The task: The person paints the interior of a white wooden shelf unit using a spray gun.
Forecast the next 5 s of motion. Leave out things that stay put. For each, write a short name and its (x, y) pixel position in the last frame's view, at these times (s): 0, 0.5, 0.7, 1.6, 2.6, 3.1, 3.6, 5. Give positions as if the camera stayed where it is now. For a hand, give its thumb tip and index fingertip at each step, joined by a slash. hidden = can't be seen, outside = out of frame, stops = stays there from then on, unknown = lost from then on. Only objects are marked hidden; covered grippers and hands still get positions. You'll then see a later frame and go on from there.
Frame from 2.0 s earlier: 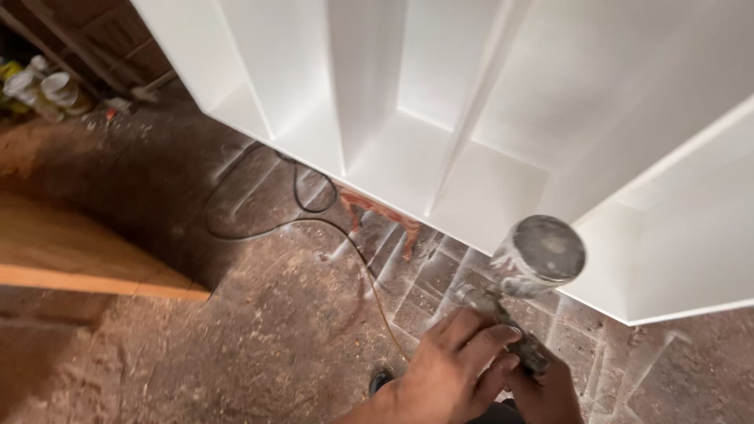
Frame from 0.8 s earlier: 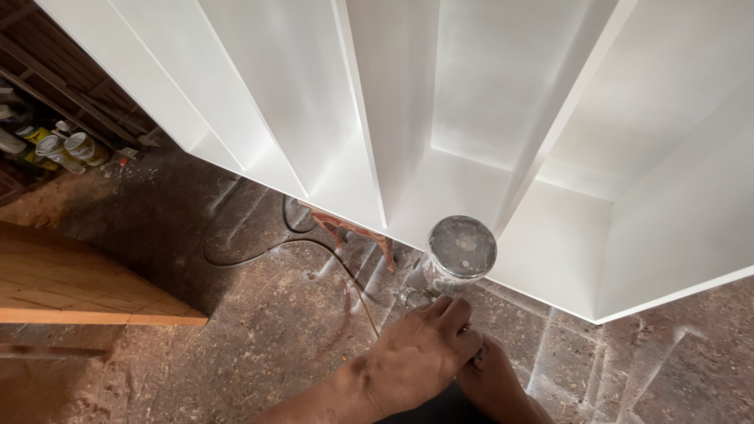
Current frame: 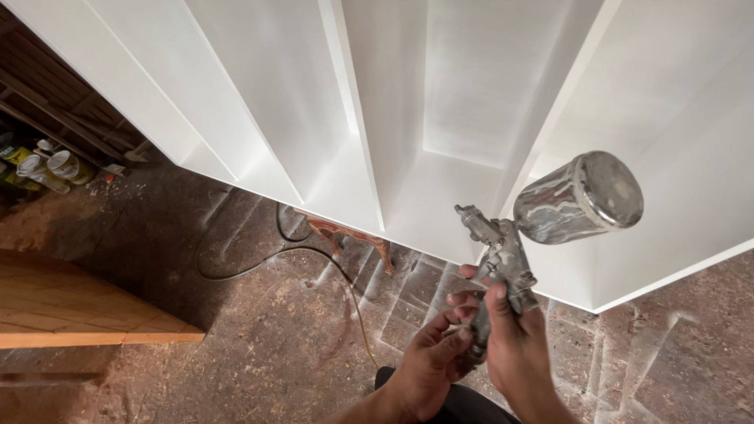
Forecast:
metal spray gun with paint cup: (509, 239) (496, 242) (495, 241) (495, 235) (489, 232) (518, 246) (489, 294) (426, 225)
left hand: (467, 330)/(474, 316) (457, 330)/(468, 325) (463, 334)/(477, 318) (473, 326)/(480, 313) (461, 315)/(482, 318) (417, 344)/(426, 335) (422, 416)/(424, 405) (390, 341)/(394, 311)
right hand: (501, 284)/(472, 278) (470, 303)/(465, 279) (474, 303)/(466, 284) (479, 301)/(471, 278) (470, 296)/(466, 272) (524, 311)/(520, 264) (498, 362)/(482, 333) (427, 269)/(419, 258)

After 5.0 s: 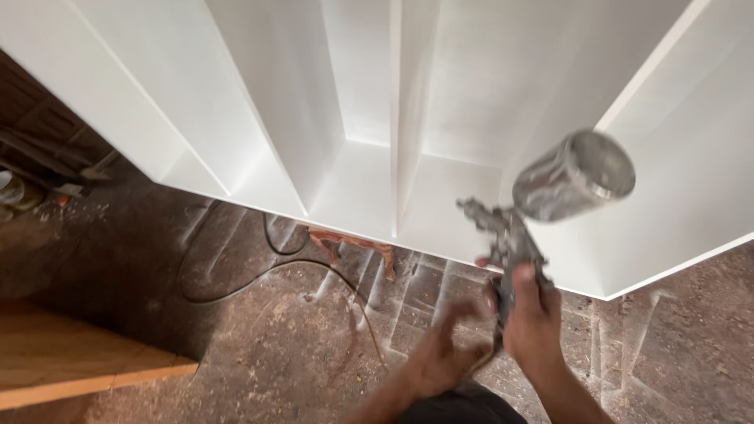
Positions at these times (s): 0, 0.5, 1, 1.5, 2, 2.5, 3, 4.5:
metal spray gun with paint cup: (514, 224) (546, 46) (506, 115) (478, 177) (469, 192) (491, 143) (480, 174) (466, 189)
long yellowish air hose: (366, 318) (382, 290) (428, 285) (448, 298) (448, 297) (441, 277) (450, 282) (454, 280)
left hand: (488, 350)/(478, 317) (385, 289)/(386, 294) (437, 260)/(431, 266) (460, 274)/(449, 276) (459, 277)/(451, 280) (452, 258)/(449, 258) (466, 257)/(453, 262) (463, 249)/(456, 255)
right hand: (528, 271)/(502, 259) (550, 60)/(519, 78) (506, 127)/(493, 145) (480, 187)/(483, 201) (478, 205)/(483, 221) (487, 150)/(490, 165) (484, 186)/(489, 200) (481, 207)/(485, 217)

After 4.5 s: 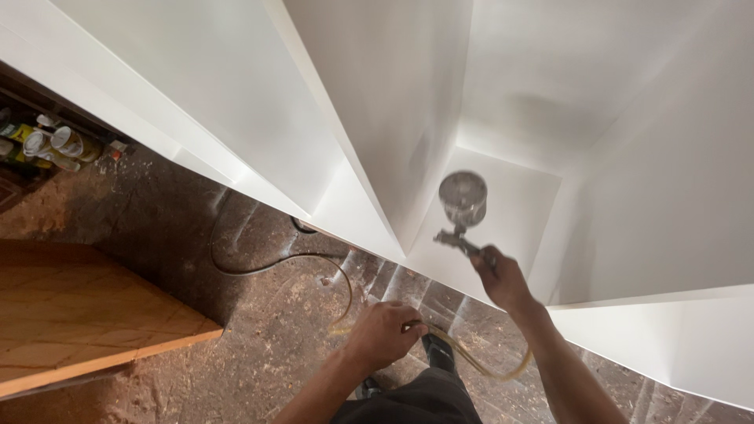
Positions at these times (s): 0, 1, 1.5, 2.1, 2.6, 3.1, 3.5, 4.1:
metal spray gun with paint cup: (461, 231) (466, 218) (492, 177) (482, 179) (484, 181) (495, 145) (462, 227) (512, 113)
long yellowish air hose: (434, 331) (432, 324) (431, 319) (431, 313) (432, 319) (430, 308) (438, 325) (428, 296)
left hand: (423, 328)/(416, 331) (424, 321)/(419, 322) (421, 320)/(416, 320) (422, 314)/(417, 315) (424, 323)/(419, 325) (421, 310)/(417, 313) (427, 326)/(422, 326) (416, 303)/(414, 299)
right hand: (474, 258)/(480, 266) (479, 245)/(483, 253) (495, 201)/(498, 212) (484, 202)/(490, 213) (489, 208)/(498, 217) (492, 166)/(500, 179) (484, 255)/(487, 258) (506, 131)/(509, 148)

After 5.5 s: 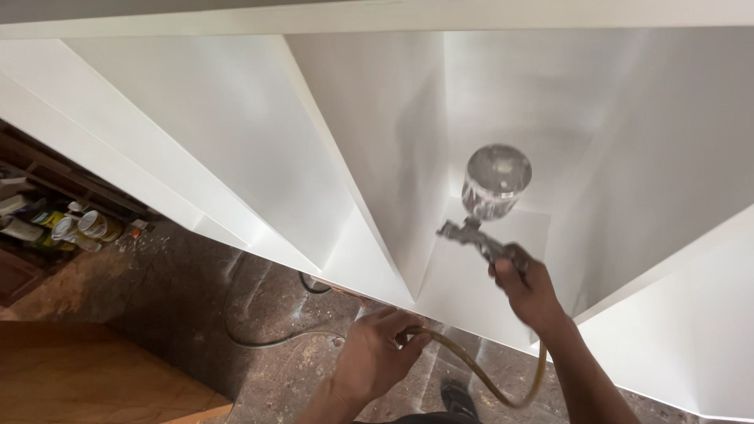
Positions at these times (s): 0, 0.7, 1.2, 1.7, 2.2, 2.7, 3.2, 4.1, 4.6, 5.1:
metal spray gun with paint cup: (476, 226) (512, 107) (470, 223) (503, 115) (483, 175) (503, 132) (480, 166) (514, 100) (506, 136) (571, 148)
long yellowish air hose: (438, 337) (418, 317) (435, 332) (421, 318) (428, 323) (424, 321) (422, 320) (416, 311) (427, 327) (382, 355)
left hand: (425, 335)/(421, 329) (402, 327)/(397, 321) (423, 331)/(420, 325) (406, 325)/(402, 317) (412, 326)/(410, 318) (408, 323)/(406, 316) (404, 320)/(402, 312) (395, 316)/(393, 306) (411, 332)/(406, 317) (354, 353)/(357, 340)
right hand: (499, 261)/(496, 272) (504, 127)/(503, 144) (513, 272)/(495, 277) (509, 140)/(500, 154) (507, 214)/(496, 225) (527, 166)/(505, 179) (519, 212)/(492, 219) (541, 131)/(507, 148) (557, 177)/(497, 160) (633, 173)/(544, 145)

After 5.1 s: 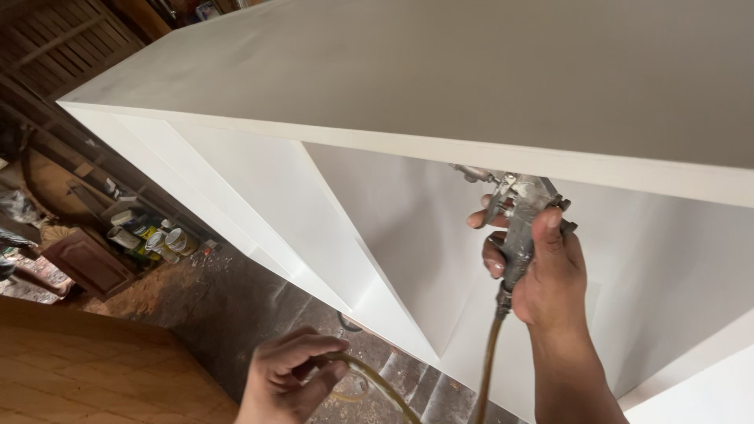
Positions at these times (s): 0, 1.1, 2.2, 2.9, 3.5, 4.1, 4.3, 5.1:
metal spray gun with paint cup: (521, 194) (448, 394) (559, 194) (567, 202) (543, 232) (521, 258) (531, 234) (548, 209)
long yellowish air hose: (365, 370) outside outside outside outside outside outside outside
left hand: (339, 364)/(343, 353) outside outside outside outside outside outside outside
right hand: (562, 218)/(507, 191) outside/(475, 418) (618, 235)/(538, 237) (644, 255)/(541, 250) (603, 275)/(532, 283) (550, 285)/(520, 314) (567, 271)/(520, 292) (597, 248)/(526, 257)

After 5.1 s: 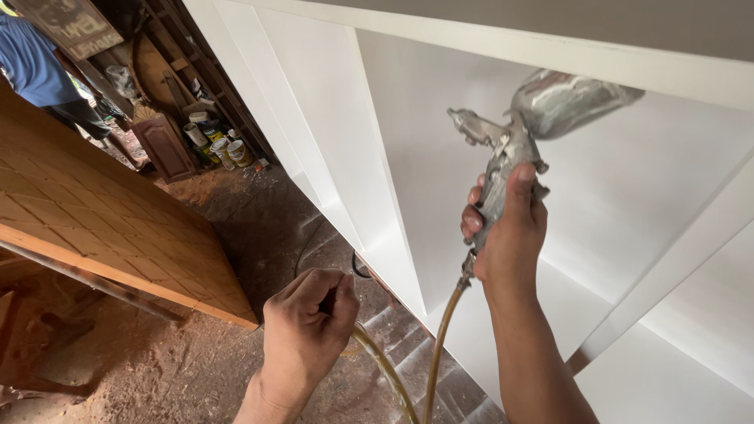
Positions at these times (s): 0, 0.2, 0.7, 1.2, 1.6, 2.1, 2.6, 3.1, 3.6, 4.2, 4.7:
metal spray gun with paint cup: (515, 133) (513, 142) (517, 143) (520, 152) (520, 129) (501, 136) (496, 149) (489, 206) (495, 171) (496, 156) (485, 173)
long yellowish air hose: (375, 352) (382, 355) (381, 355) (376, 355) (378, 356) (374, 354) (375, 356) (390, 357) (393, 357) (398, 359) (397, 362)
left hand: (348, 280)/(346, 293) (356, 282)/(353, 292) (357, 283)/(354, 293) (355, 285)/(351, 294) (352, 283)/(349, 294) (349, 284)/(347, 295) (350, 287)/(346, 299) (369, 289)/(363, 304) (369, 289)/(362, 304) (371, 291)/(364, 305) (373, 294)/(366, 310)
right hand: (535, 166)/(490, 178) (542, 185)/(487, 191) (541, 183)/(491, 198) (540, 185)/(490, 205) (548, 173)/(490, 185) (529, 181)/(472, 191) (518, 189)/(469, 202) (501, 226)/(475, 253) (509, 202)/(478, 226) (511, 186)/(484, 214) (494, 198)/(477, 229)

